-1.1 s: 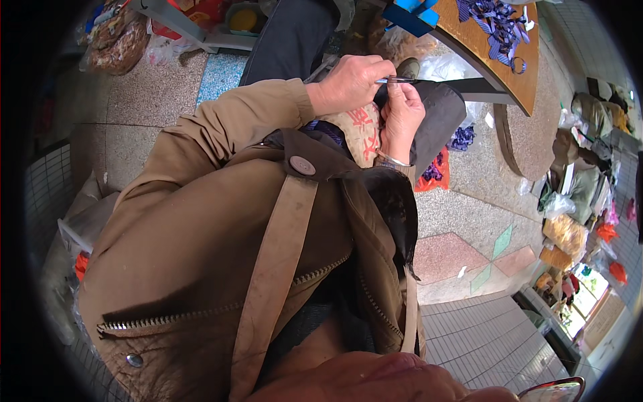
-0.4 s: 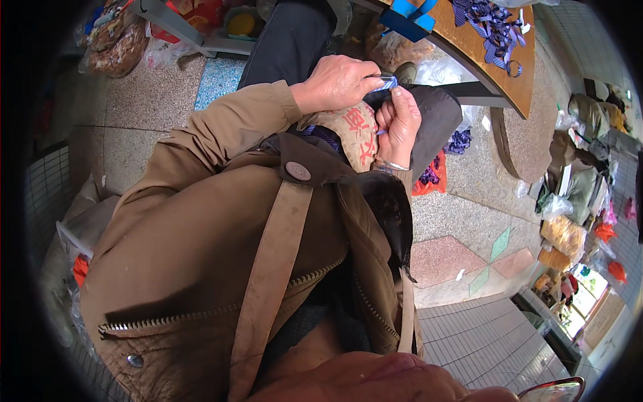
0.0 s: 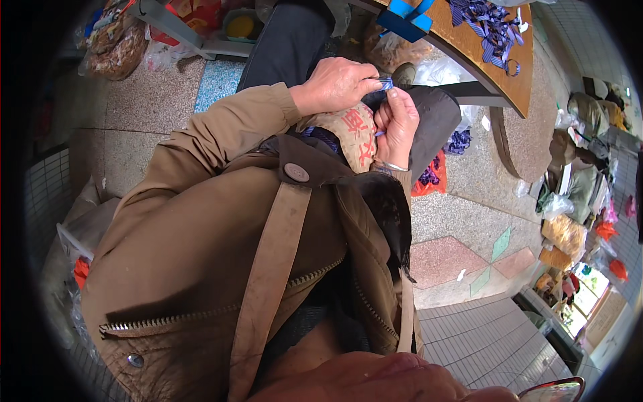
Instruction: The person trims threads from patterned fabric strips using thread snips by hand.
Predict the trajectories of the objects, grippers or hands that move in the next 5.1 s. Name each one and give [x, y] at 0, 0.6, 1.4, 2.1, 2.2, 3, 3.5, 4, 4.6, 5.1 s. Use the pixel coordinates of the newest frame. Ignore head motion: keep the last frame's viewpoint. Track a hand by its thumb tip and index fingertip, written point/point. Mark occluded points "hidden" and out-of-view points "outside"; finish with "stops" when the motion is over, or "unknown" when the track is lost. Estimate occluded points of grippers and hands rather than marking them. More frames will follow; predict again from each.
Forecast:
light blue thread snips: [378, 79] [364, 76] [366, 82] [357, 66] [356, 63] [360, 74] [365, 83] [371, 82] [369, 77] [370, 82]
purple striped fabric strip: [387, 85] [390, 83] [383, 91] [372, 83] [369, 79] [388, 81] [390, 88] stops
left hand: [378, 84]/[371, 80] [375, 88]/[373, 83] [365, 88]/[368, 83] [359, 81]/[356, 79] [359, 78]/[355, 79] [372, 84]/[371, 85] [371, 94]/[368, 94] [376, 89]/[378, 74] stops
right hand: [394, 90]/[389, 90] [390, 90]/[390, 87] [391, 87]/[392, 83] [395, 92]/[397, 91] [403, 92]/[404, 91] [396, 87]/[391, 83] [395, 88]/[392, 85] stops

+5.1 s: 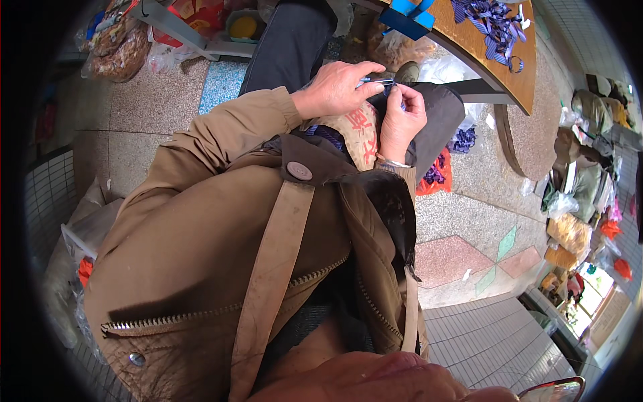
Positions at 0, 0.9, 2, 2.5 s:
light blue thread snips: [374, 80] [373, 82] [372, 71] [364, 50]
left hand: [377, 88]/[379, 70] [379, 86]/[386, 72] [383, 77]/[376, 80] [376, 63]/[371, 67]

